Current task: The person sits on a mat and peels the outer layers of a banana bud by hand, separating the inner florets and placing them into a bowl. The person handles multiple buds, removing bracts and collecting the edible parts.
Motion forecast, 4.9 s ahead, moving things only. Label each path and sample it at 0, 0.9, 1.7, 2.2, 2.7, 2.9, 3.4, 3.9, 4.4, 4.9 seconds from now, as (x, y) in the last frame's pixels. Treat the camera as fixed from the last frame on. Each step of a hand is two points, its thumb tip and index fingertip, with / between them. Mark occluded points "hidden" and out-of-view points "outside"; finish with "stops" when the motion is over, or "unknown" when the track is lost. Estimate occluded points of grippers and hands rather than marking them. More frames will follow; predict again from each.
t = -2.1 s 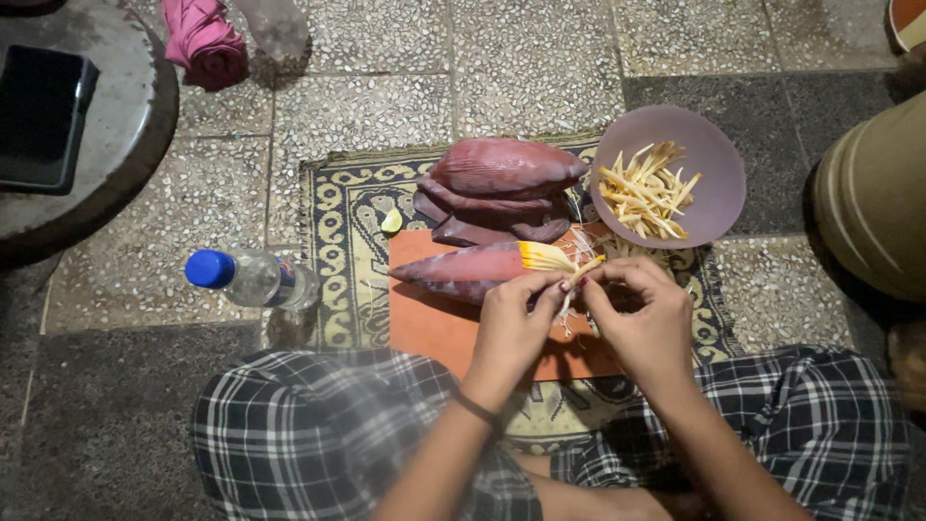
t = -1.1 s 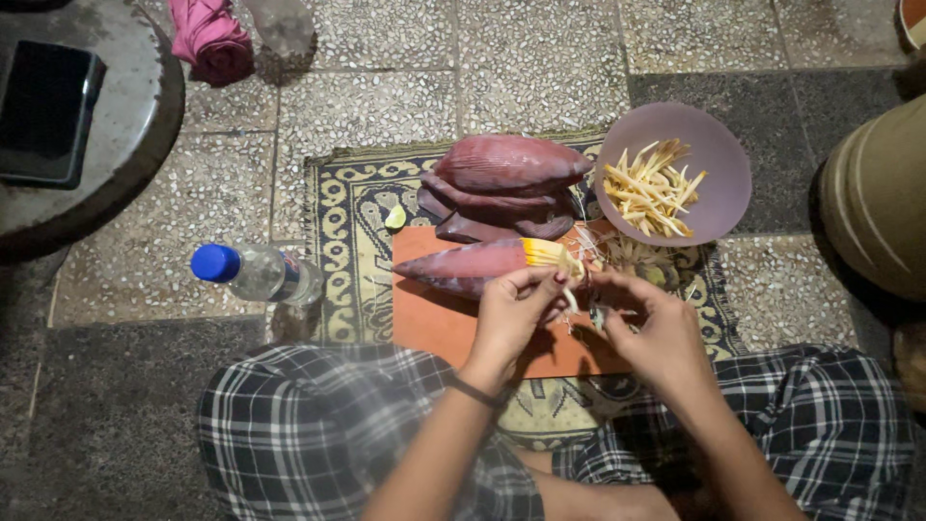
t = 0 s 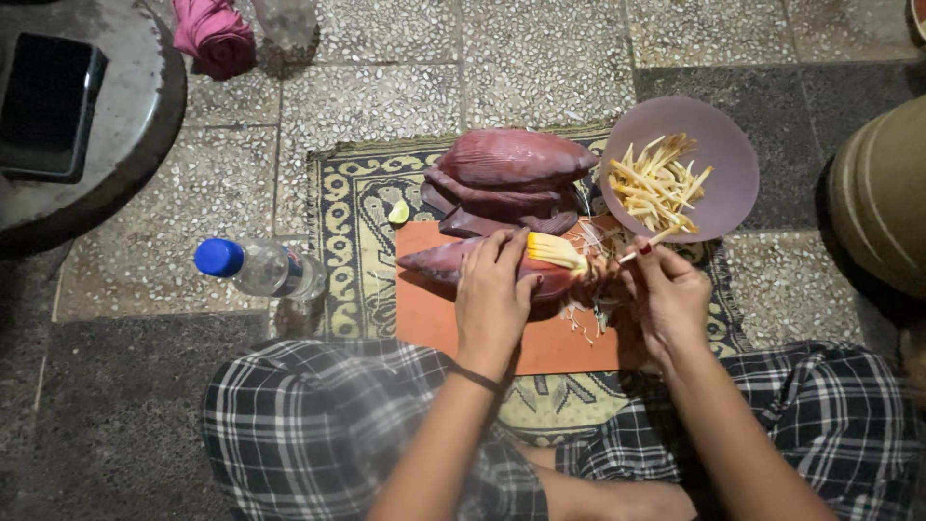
pale yellow banana floret: (647, 245) (589, 281) (584, 287) (585, 293) (592, 297) (584, 287) (580, 280) (558, 282) (582, 303) (589, 282)
left hand: (533, 280)/(524, 231) (580, 289)/(582, 281) (578, 287)/(575, 278) (578, 287)/(577, 283) (580, 295)/(575, 276) (574, 280)/(577, 273) (577, 281)/(574, 272) (544, 266)/(551, 260) (580, 295)/(582, 280) (580, 283)/(588, 279)
right hand: (643, 246)/(635, 243) (595, 312)/(602, 280) (596, 294)/(596, 269) (600, 290)/(600, 268) (600, 293)/(599, 279) (603, 294)/(601, 281) (593, 297)/(594, 264) (593, 322)/(597, 306) (597, 289)/(593, 269) (606, 280)/(599, 270)

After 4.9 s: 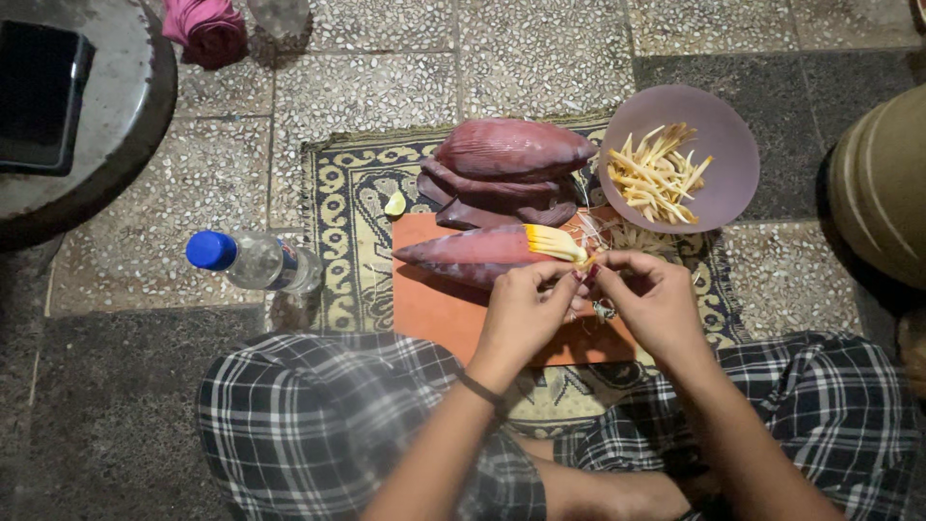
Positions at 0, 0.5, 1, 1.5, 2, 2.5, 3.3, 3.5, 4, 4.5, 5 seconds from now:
pale yellow banana floret: (584, 275) (585, 269) (579, 271) (569, 276) (531, 248) hidden hidden hidden hidden hidden hidden
pale yellow banana floret: hidden hidden hidden hidden hidden hidden hidden (604, 246) (557, 276) (564, 273) (564, 269)
left hand: (575, 275)/(584, 272) (571, 271)/(583, 277) (568, 273)/(575, 271) (559, 277)/(570, 266) (522, 255)/(530, 241) (543, 259)/(547, 236) (522, 275)/(502, 224) (521, 277)/(503, 223) (553, 266)/(557, 258) (552, 263)/(564, 264) (553, 270)/(560, 267)
right hand: (602, 273)/(595, 263) (603, 273)/(594, 264) (596, 275)/(589, 247) (609, 272)/(613, 258) (590, 321)/(596, 307) (596, 268)/(595, 247) (586, 252)/(586, 240) (610, 241)/(607, 234) (572, 282)/(560, 272) (578, 285)/(584, 259) (587, 283)/(581, 267)

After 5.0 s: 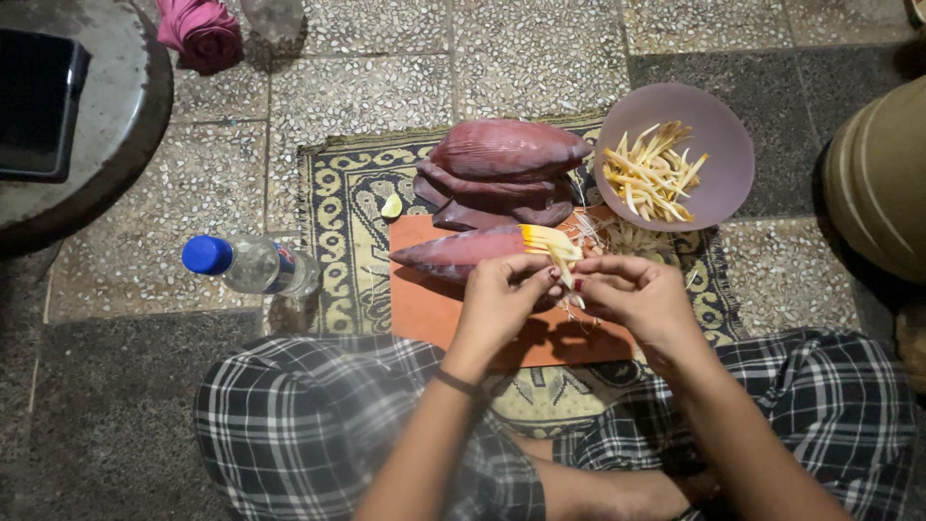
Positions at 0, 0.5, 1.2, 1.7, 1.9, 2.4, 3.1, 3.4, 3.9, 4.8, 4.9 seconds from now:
left hand: (553, 271)/(561, 268) (562, 275)/(559, 270) (543, 257)/(550, 256) (568, 275)/(571, 270) (574, 279)/(572, 272) (575, 277)/(578, 266) (560, 270)/(570, 268) (553, 264)/(566, 265) (538, 252)/(537, 230) (524, 251)/(524, 232) (524, 252)/(523, 233)
right hand: (587, 285)/(581, 269) (578, 288)/(577, 269) (589, 274)/(579, 268) (602, 273)/(596, 247) (592, 272)/(586, 253) (604, 261)/(601, 247) (649, 255)/(651, 249) (621, 307)/(621, 294) (672, 223)/(669, 211) (572, 277)/(575, 252) (573, 276)/(577, 255)

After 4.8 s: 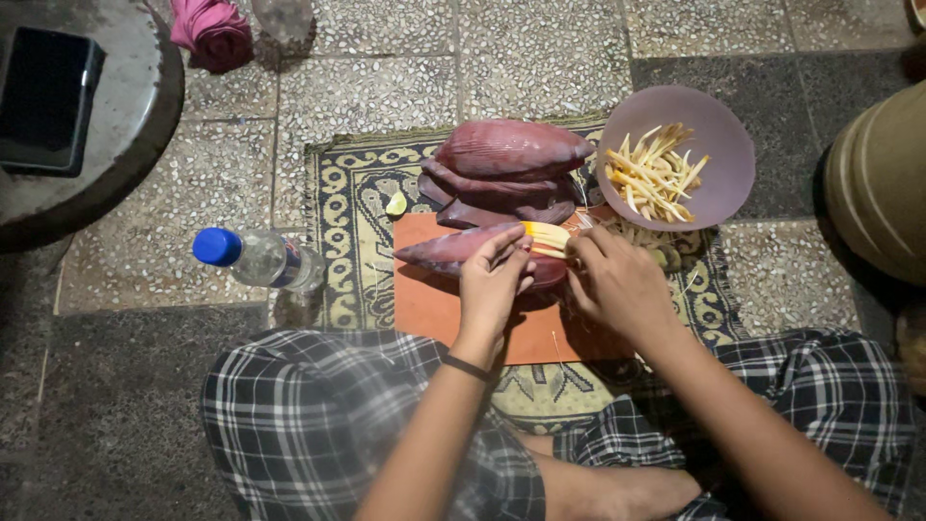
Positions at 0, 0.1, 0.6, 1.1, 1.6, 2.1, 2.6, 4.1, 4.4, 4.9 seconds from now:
pale yellow banana floret: (548, 252) (552, 256) (553, 278) (640, 223) (565, 284) (568, 289) (566, 280) (558, 272) stops
left hand: (524, 247)/(524, 228) (524, 248)/(523, 229) (522, 246)/(520, 229) (524, 251)/(522, 226) (560, 274)/(563, 261) (560, 282)/(561, 273) (557, 272)/(562, 265) (551, 267)/(560, 261) stops
right hand: (572, 272)/(575, 247) (572, 271)/(576, 250) (577, 284)/(570, 260) (634, 228)/(628, 223) (580, 290)/(568, 282) (580, 268)/(574, 248) (581, 281)/(584, 266) (575, 270)/(574, 252) (579, 263)/(581, 256) (585, 268)/(581, 265)

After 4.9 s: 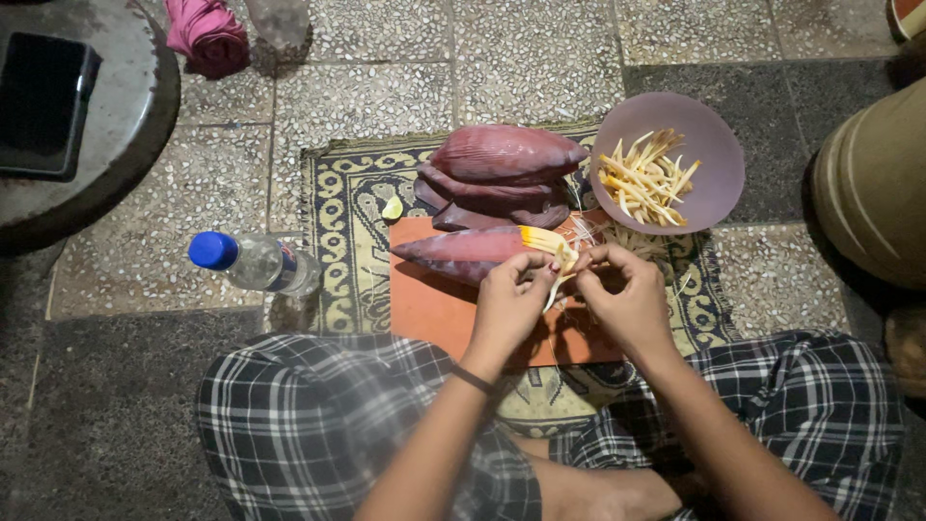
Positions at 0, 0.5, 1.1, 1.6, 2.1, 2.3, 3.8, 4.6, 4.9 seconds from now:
pale yellow banana floret: hidden hidden hidden hidden hidden (584, 235) (588, 260) (579, 271) (566, 276)
left hand: (553, 267)/(559, 261) (555, 279)/(558, 256) (538, 261)/(541, 252) (538, 267)/(528, 229) (529, 272)/(519, 229) (529, 270)/(518, 226) (562, 269)/(553, 237) (561, 269)/(582, 267) (559, 269)/(566, 270)
right hand: (584, 271)/(581, 267) (599, 260)/(597, 248) (570, 309)/(580, 288) (647, 212)/(677, 169) (567, 251)/(575, 235) (585, 244)/(593, 228) (588, 272)/(577, 265) (587, 280)/(585, 238) (586, 283)/(581, 267)

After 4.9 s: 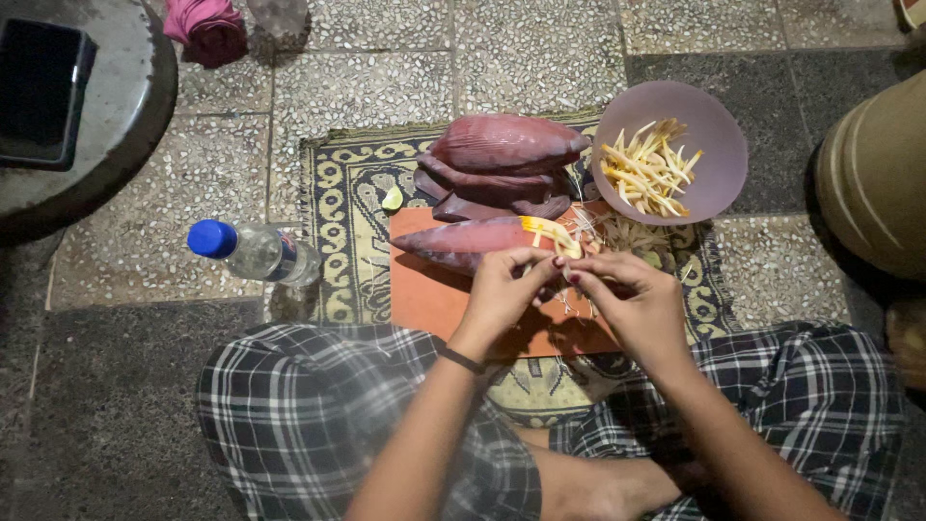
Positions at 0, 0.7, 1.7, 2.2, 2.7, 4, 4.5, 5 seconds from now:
pale yellow banana floret: hidden hidden hidden hidden hidden (630, 192) (558, 257) (556, 264)
left hand: (556, 263)/(563, 264) (539, 253)/(556, 249) (542, 267)/(547, 263) (553, 270)/(560, 282) (562, 276)/(571, 277) (532, 244)/(542, 215) (561, 280)/(529, 218) (549, 256)/(560, 258)
right hand: (583, 276)/(578, 260) (592, 290)/(587, 279) (571, 263)/(577, 242) (591, 267)/(574, 244) (614, 275)/(594, 252) (646, 219)/(649, 205) (567, 260)/(562, 250) (574, 247)/(565, 245)

